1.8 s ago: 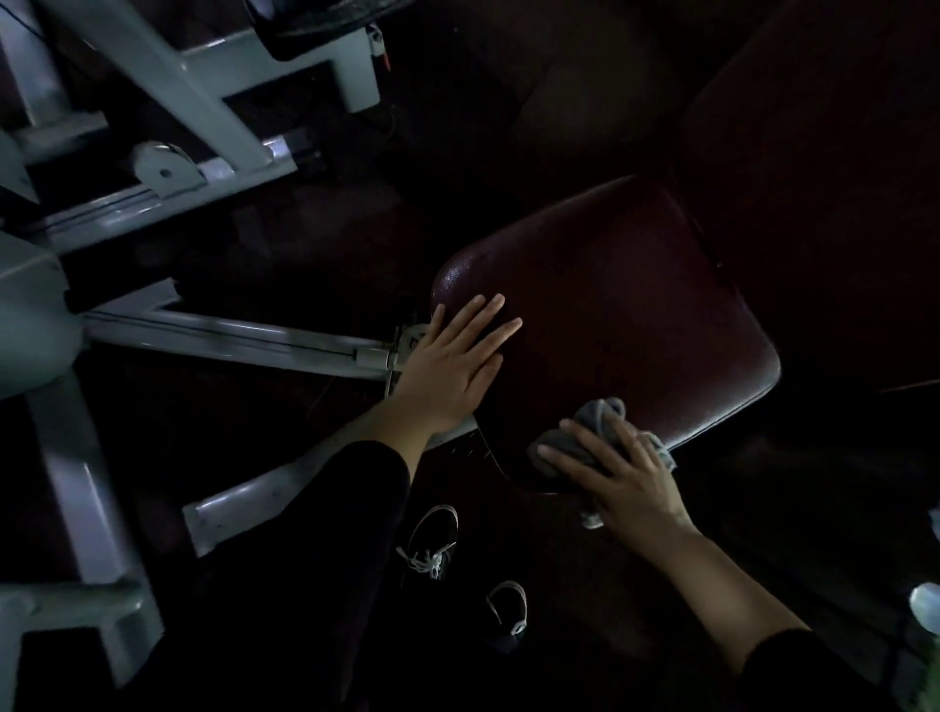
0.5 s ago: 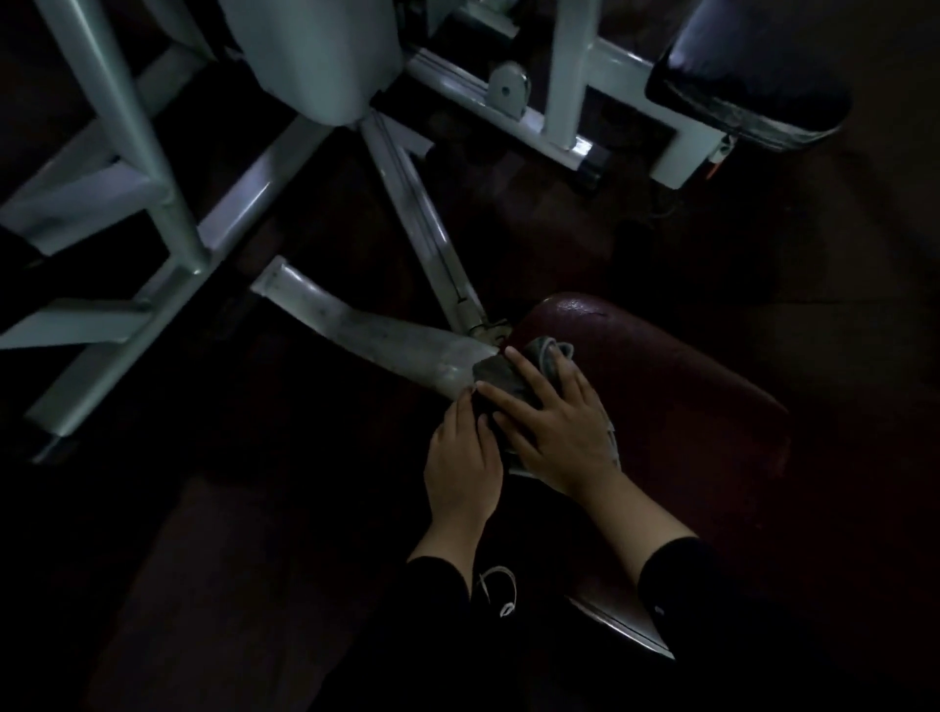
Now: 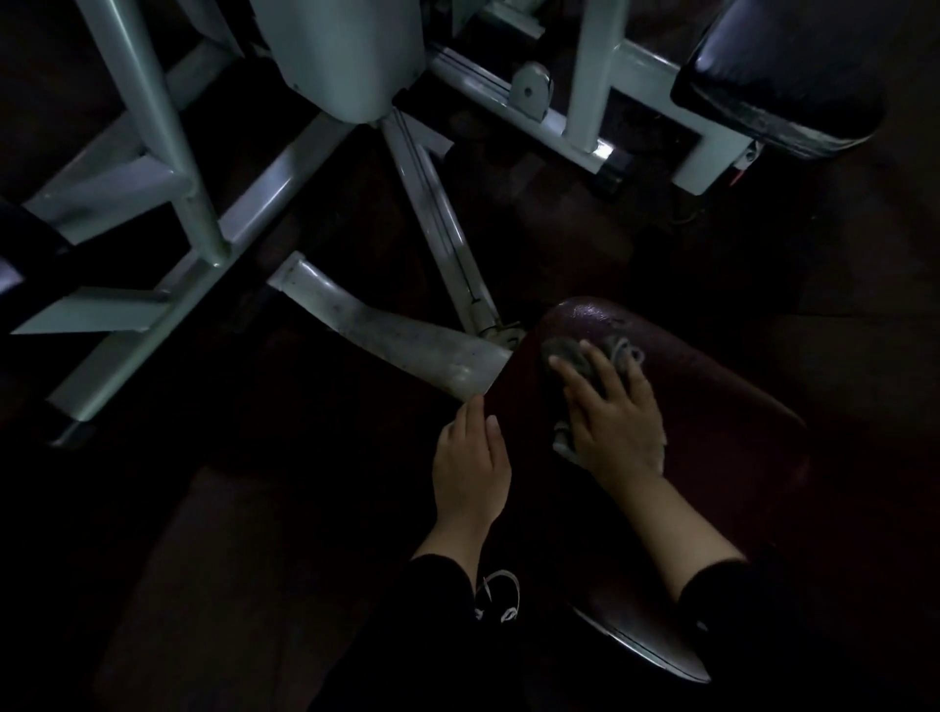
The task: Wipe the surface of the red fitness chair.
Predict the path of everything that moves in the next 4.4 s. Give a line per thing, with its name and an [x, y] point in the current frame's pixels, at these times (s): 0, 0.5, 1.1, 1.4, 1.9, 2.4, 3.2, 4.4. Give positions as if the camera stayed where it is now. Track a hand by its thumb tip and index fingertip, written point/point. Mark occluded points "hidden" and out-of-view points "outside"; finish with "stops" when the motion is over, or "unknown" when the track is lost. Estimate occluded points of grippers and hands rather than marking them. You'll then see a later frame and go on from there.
gray cleaning cloth: [593, 385] [581, 398] [595, 395] [572, 353] [642, 357] [615, 326] [637, 341] outside
left hand: [491, 416]/[478, 392] [491, 415]/[482, 392] [519, 387]/[504, 359] [521, 379]/[510, 343] [530, 379]/[527, 335] [525, 378]/[523, 336] [534, 384]/[522, 340] [687, 709]/[693, 626]
right hand: [567, 402]/[557, 354] [558, 408]/[548, 369] [554, 404]/[551, 363] [534, 353]/[525, 328] [609, 348]/[613, 323] [603, 296]/[599, 289] [621, 317]/[628, 297] outside/[826, 679]

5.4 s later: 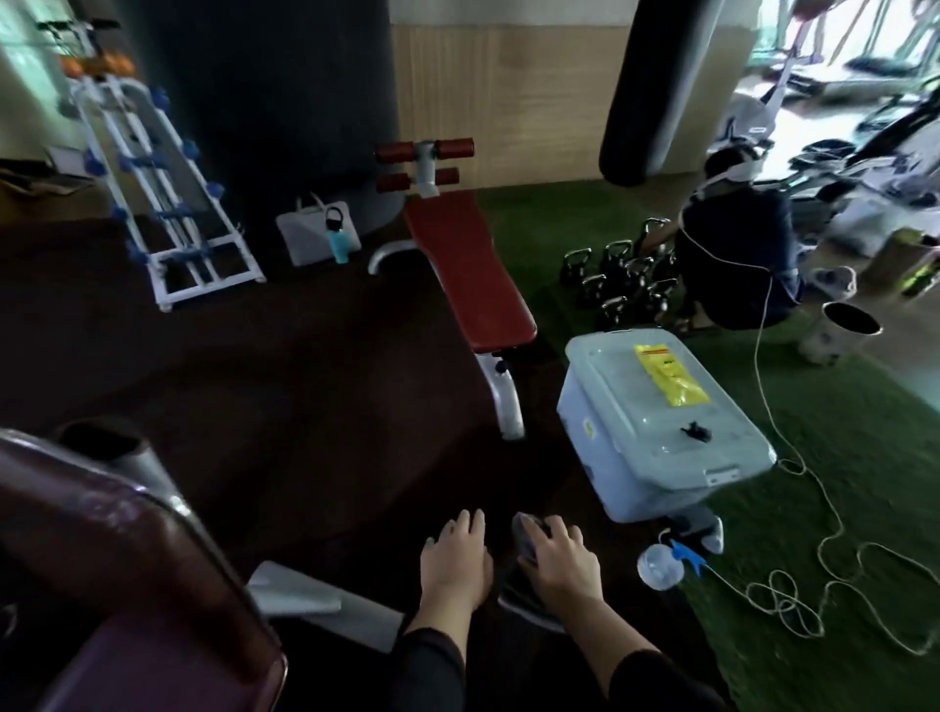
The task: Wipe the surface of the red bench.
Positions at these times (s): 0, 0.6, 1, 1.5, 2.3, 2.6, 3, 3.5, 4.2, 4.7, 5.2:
gray cleaning cloth: [526, 570] [508, 395] [492, 296] [501, 271] [514, 313] [510, 312] [520, 314] [515, 315] [513, 312] [520, 313] [525, 317]
left hand: [486, 540]/[479, 502] [486, 370]/[479, 350] [473, 267]/[474, 254] [485, 250]/[488, 242] [505, 304]/[514, 295] stops
right hand: [518, 549]/[523, 506] [501, 378]/[506, 355] [490, 289]/[499, 275] [499, 262]/[511, 255] [507, 309]/[519, 302] [510, 308]/[521, 303] [512, 310]/[522, 297] [509, 311]/[523, 304] [506, 305]/[516, 300] [518, 304]/[526, 299] [526, 308]/[531, 302]

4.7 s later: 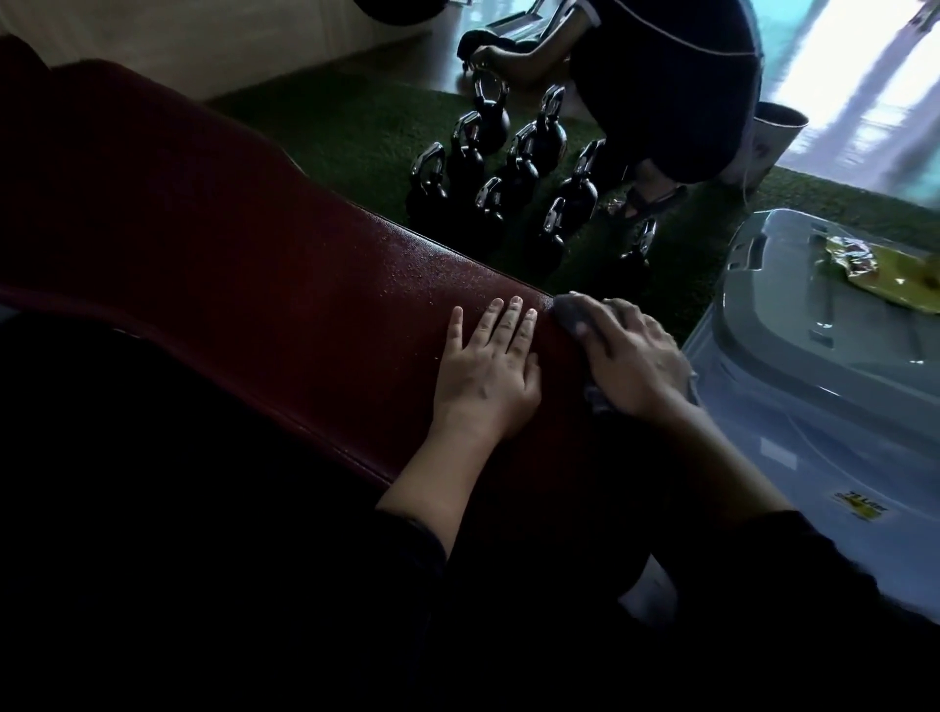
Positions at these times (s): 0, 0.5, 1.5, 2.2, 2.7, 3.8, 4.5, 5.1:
gray cleaning cloth: [599, 346] [612, 350] [600, 417] [567, 495] [570, 451] [573, 437] [535, 449] [469, 500]
left hand: [534, 347]/[528, 296] [533, 349]/[528, 294] [508, 398]/[509, 338] [483, 424]/[498, 363] [483, 422]/[497, 363] [481, 424]/[496, 364] [402, 408]/[412, 360] [386, 403]/[405, 359]
right hand: [581, 323]/[576, 294] [603, 322]/[593, 295] [567, 431]/[545, 391] [554, 531]/[530, 471] [539, 472]/[513, 422] [544, 454]/[521, 412] [494, 423]/[480, 377] [436, 529]/[398, 483]

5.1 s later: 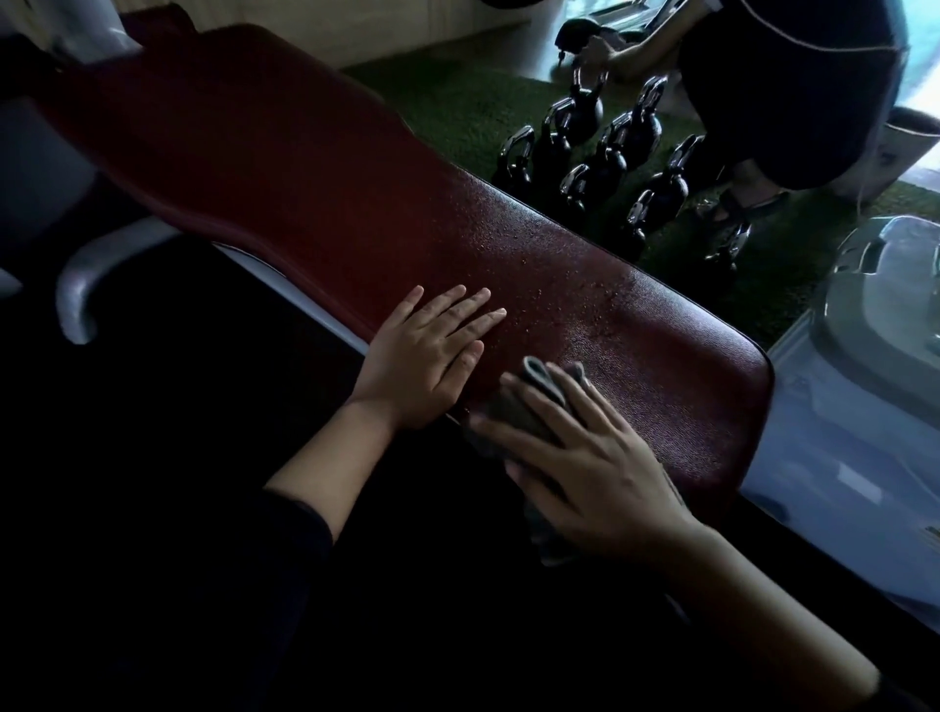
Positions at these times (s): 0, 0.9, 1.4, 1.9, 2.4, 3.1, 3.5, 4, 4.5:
gray cleaning cloth: [546, 437] [614, 425] [596, 437] [558, 454] [573, 356] [566, 279] [579, 330] [623, 308] [583, 276]
left hand: [477, 341]/[496, 307] [476, 338]/[495, 306] [476, 339]/[495, 305] [475, 338]/[494, 306] [493, 315]/[491, 273] [492, 304]/[481, 252] stops
right hand: [512, 459]/[482, 412] [601, 427]/[566, 379] [589, 456]/[552, 414] [556, 480]/[508, 453] [555, 335]/[529, 292] [546, 243]/[529, 219] [548, 316]/[530, 279] [607, 278]/[593, 251] [564, 239]/[552, 216]

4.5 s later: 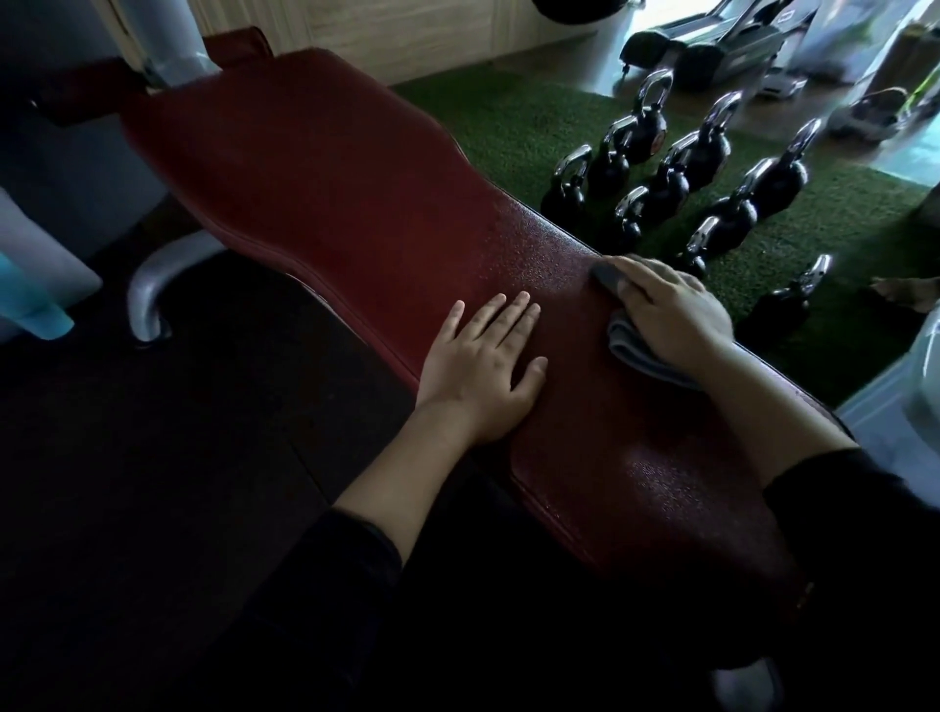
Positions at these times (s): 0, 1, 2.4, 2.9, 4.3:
gray cleaning cloth: [637, 323] [673, 382] [502, 377] [524, 360] [536, 301]
left hand: [543, 351]/[534, 292] [540, 350]/[527, 291] [427, 312]/[446, 279] [428, 311]/[446, 278] [444, 285]/[438, 245]
right hand: [619, 283]/[608, 257] [653, 355]/[637, 323] [461, 373]/[436, 342] [490, 348]/[467, 317] [512, 287]/[483, 267]

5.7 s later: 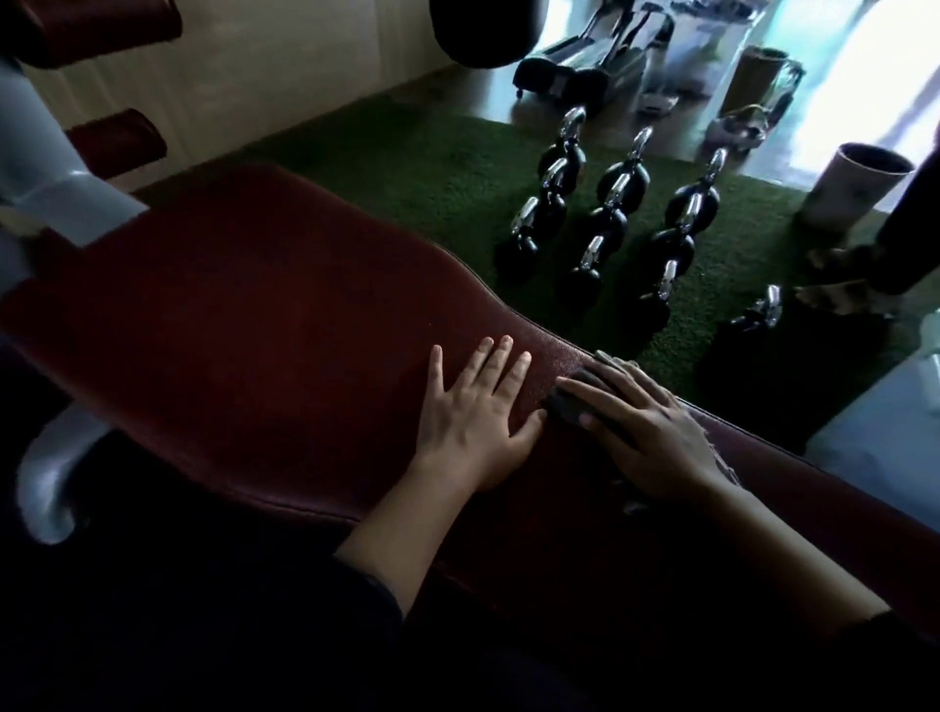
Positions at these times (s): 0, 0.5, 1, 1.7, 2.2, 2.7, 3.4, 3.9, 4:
gray cleaning cloth: [620, 418] [599, 408] [572, 406] [610, 379] [556, 364] [555, 381] [551, 432] [509, 452] [493, 503]
left hand: [542, 401]/[524, 339] [532, 381]/[535, 329] [522, 376]/[514, 321] [508, 381]/[487, 325] [499, 377]/[483, 323] [501, 375]/[482, 323] [451, 403]/[448, 344] [410, 404]/[424, 357] [410, 406]/[424, 359]
right hand: [586, 413]/[564, 375] [561, 390]/[545, 353] [553, 404]/[536, 353] [593, 359]/[575, 322] [542, 350]/[528, 309] [529, 373]/[508, 331] [534, 427]/[518, 373] [467, 456]/[439, 410] [453, 513]/[416, 476]

